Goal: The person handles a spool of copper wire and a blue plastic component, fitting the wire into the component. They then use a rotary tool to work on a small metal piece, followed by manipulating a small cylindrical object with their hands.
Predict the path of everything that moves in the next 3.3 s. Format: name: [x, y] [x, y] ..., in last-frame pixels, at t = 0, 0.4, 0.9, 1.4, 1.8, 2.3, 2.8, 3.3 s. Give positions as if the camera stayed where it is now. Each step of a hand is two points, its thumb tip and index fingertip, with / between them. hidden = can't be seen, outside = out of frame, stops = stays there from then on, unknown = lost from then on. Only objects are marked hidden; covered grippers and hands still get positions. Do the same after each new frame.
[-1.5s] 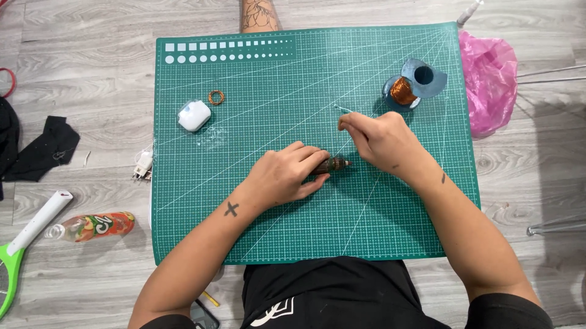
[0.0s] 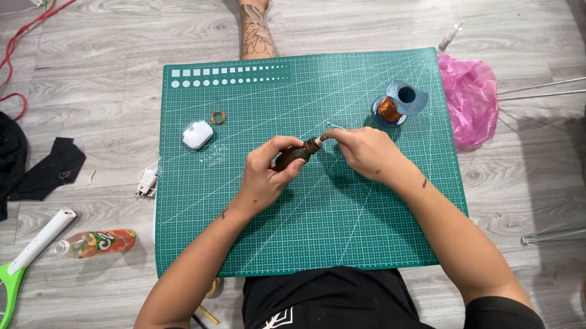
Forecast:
dark green rotary tool: [295, 154] [302, 151] [301, 144] [293, 145] [299, 154] [306, 170] [315, 178] [321, 182]
small copper wire coil: [326, 136] [324, 143] [322, 152] [321, 156] [326, 159] [327, 161] [327, 155] [329, 150]
left hand: [305, 158]/[303, 144] [305, 155]/[306, 142] [296, 142]/[301, 136] [295, 142]/[299, 136] [301, 150]/[305, 146] [312, 170]/[316, 158] [321, 183]/[322, 170] [325, 186]/[326, 172]
right hand: [343, 138]/[326, 133] [317, 154]/[318, 139] [326, 149]/[329, 152] [328, 153]/[321, 155] [334, 155]/[323, 154] [334, 157]/[322, 154] [335, 152]/[323, 150] [336, 147]/[328, 147]

